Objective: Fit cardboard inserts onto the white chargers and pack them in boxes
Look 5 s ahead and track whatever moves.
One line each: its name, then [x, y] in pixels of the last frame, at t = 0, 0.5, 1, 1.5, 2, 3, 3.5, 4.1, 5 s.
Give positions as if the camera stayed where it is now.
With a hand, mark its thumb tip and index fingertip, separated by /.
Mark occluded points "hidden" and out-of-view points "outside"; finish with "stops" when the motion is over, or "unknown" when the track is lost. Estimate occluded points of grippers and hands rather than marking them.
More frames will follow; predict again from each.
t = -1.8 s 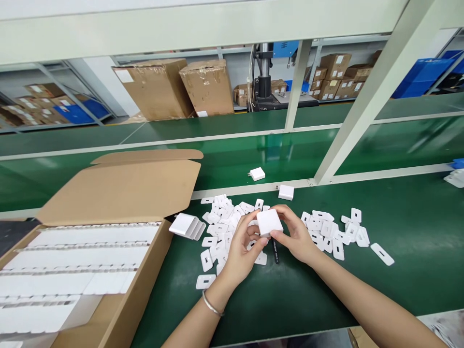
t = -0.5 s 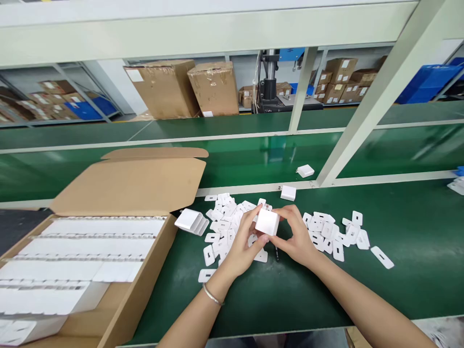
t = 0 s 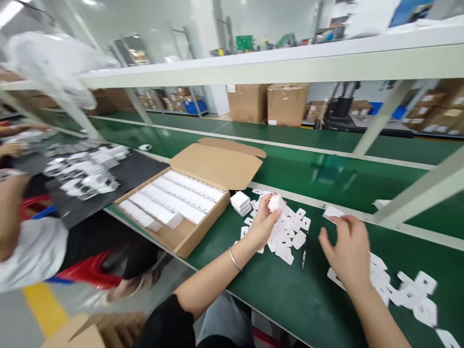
white charger: [275, 203] [162, 217] [173, 217] [174, 220] hidden hidden hidden hidden hidden
white charger: hidden [266, 179] [266, 179] [266, 179] [266, 179] [349, 196] [352, 207] [321, 223] [300, 226]
white slotted insert: hidden hidden hidden hidden hidden hidden hidden [338, 235] [321, 238]
left hand: [281, 208]/[274, 199] [173, 218]/[170, 209] [178, 219]/[173, 212] [177, 221]/[171, 213] [196, 215]/[188, 205] [344, 197]/[342, 189] [341, 208]/[345, 202] [312, 224]/[313, 214] [279, 221]/[295, 231]
right hand: [323, 228]/[328, 219] [326, 236]/[331, 235] [326, 233]/[330, 230] [325, 235]/[327, 231] [335, 235]/[332, 232] [347, 236]/[350, 234] [347, 234]/[348, 232] [339, 234]/[343, 229] [320, 239]/[319, 236]

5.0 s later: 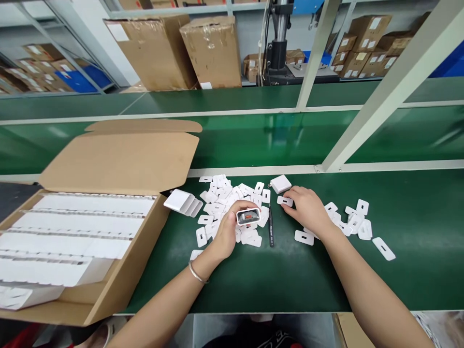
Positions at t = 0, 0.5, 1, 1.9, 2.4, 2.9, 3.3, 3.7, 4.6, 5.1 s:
white charger: [248, 217] [254, 222] [253, 221] [259, 214] [252, 215] [251, 204] [258, 209] [258, 208] [245, 191] [120, 235]
white charger: outside outside outside outside outside [269, 155] [278, 182] [285, 180] stops
white slotted insert: [285, 201] [259, 222] [253, 222] [258, 218] [250, 215] [244, 204] [251, 212] [251, 214] hidden hidden
left hand: [232, 208]/[256, 209] [241, 212]/[261, 213] [252, 221]/[261, 211] [256, 219]/[267, 208] [245, 209]/[258, 205] [235, 200]/[251, 196] [247, 210]/[257, 201] [247, 214]/[258, 202] [245, 206]/[237, 180] [103, 253]/[67, 238]
right hand: [284, 202]/[283, 200] [259, 223]/[252, 213] [259, 218]/[256, 206] [261, 213]/[258, 209] [273, 188]/[267, 184] [273, 163]/[269, 153] [277, 189]/[273, 174] [253, 214]/[251, 203] [309, 182]/[313, 185] [298, 188]/[306, 187]

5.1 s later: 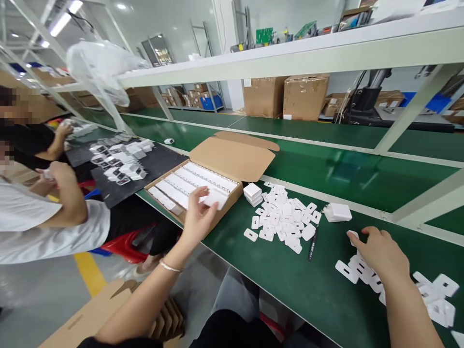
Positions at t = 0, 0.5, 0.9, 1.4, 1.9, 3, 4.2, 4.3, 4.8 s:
white charger: [212, 200] [200, 209] hidden hidden hidden hidden hidden hidden hidden
white charger: [341, 211] [341, 211] [341, 211] [344, 216] [321, 229] [311, 230] [314, 230] stops
white slotted insert: [353, 236] [355, 236] [359, 238] [365, 237] [359, 230] [318, 222] stops
left hand: [217, 202]/[207, 188] [200, 213]/[199, 200] [208, 207]/[202, 190] [336, 229]/[344, 211] [316, 235]/[327, 226] [308, 230]/[318, 228] [309, 226]/[322, 232] [309, 226]/[321, 232] [309, 229]/[323, 222]
right hand: [351, 227]/[361, 232] [352, 229]/[358, 234] [355, 237]/[360, 237] [357, 239]/[361, 236] [346, 233]/[348, 229] [318, 229]/[315, 224] [313, 229]/[313, 228] [314, 229]/[313, 228] [321, 225]/[313, 224]

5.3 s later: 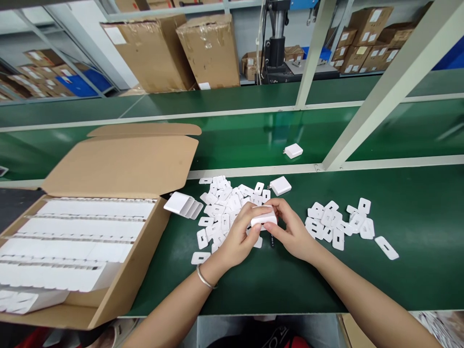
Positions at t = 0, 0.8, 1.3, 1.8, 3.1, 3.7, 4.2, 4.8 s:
white charger: [264, 219] [263, 217] [211, 193] [70, 289] hidden hidden hidden hidden
white charger: [31, 172] [31, 172] [31, 172] [31, 172] [31, 172] [287, 154] [242, 202] [247, 208]
left hand: [261, 223]/[273, 209] [255, 214]/[264, 200] [215, 192]/[199, 189] [84, 282]/[60, 288] [284, 170]/[279, 161] [301, 163]/[304, 147] [257, 218]/[253, 200] [252, 214]/[250, 204]
right hand: [263, 220]/[264, 211] [259, 229]/[261, 207] [297, 189]/[306, 190] [293, 191]/[301, 193] [296, 198]/[298, 195] [294, 203]/[297, 195] [298, 194]/[298, 196] [303, 204]/[296, 197]

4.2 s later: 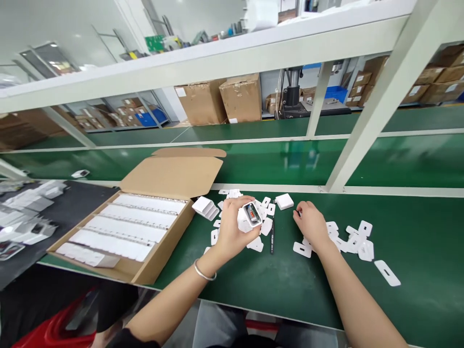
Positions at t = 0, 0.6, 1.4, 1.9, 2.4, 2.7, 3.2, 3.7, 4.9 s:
white charger: [250, 216] [246, 213] [248, 219] [250, 221] [251, 215] [248, 217] [231, 209] [223, 205] [243, 216]
white charger: [108, 174] [108, 174] [108, 174] [108, 174] [108, 174] [108, 174] [108, 174] [285, 178] [279, 196]
white slotted insert: hidden [302, 217] [266, 221] [259, 228] [258, 229] [256, 228] [252, 224] [246, 217] [257, 229]
left hand: [256, 220]/[253, 203] [254, 219]/[254, 212] [259, 231]/[263, 219] [259, 231]/[268, 223] [255, 228]/[265, 216] [254, 225]/[264, 217] [251, 222]/[258, 213] [246, 215]/[254, 209] [252, 227]/[264, 221]
right hand: [298, 211]/[298, 213] [303, 220]/[297, 214] [269, 217]/[266, 217] [259, 226]/[261, 222] [258, 224]/[264, 222] [256, 228]/[262, 216] [264, 200]/[258, 202] [286, 182]/[282, 175] [260, 225]/[259, 217]

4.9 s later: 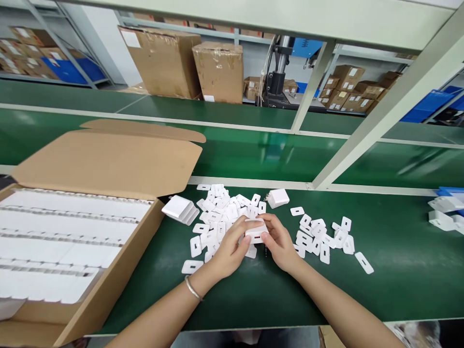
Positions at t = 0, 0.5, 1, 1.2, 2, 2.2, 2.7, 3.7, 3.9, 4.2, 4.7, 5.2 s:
white charger: [256, 232] [255, 234] [255, 235] [255, 235] [255, 235] [255, 241] [254, 238] [255, 233] [257, 234] [257, 234] [258, 229] [161, 232]
white slotted insert: [257, 236] [256, 237] [255, 236] [255, 237] [256, 249] [256, 254] [254, 250] [256, 234] [257, 238] [257, 240] [259, 237] hidden
left hand: [252, 235]/[264, 225] [248, 233]/[263, 227] [250, 230]/[262, 228] [250, 233]/[262, 225] [249, 247]/[264, 232] [251, 254]/[267, 236] [251, 243]/[265, 233] [251, 228]/[263, 226] [252, 232]/[264, 229] [254, 237]/[264, 226] [255, 237]/[267, 218] [159, 241]/[150, 210]
right hand: [262, 232]/[256, 220] [260, 232]/[255, 223] [257, 232]/[254, 225] [258, 231]/[254, 224] [255, 249]/[255, 227] [260, 258]/[257, 229] [259, 243]/[255, 227] [260, 227]/[256, 227] [253, 235]/[256, 227] [256, 235]/[256, 224] [262, 231]/[258, 216] [263, 224]/[266, 198]

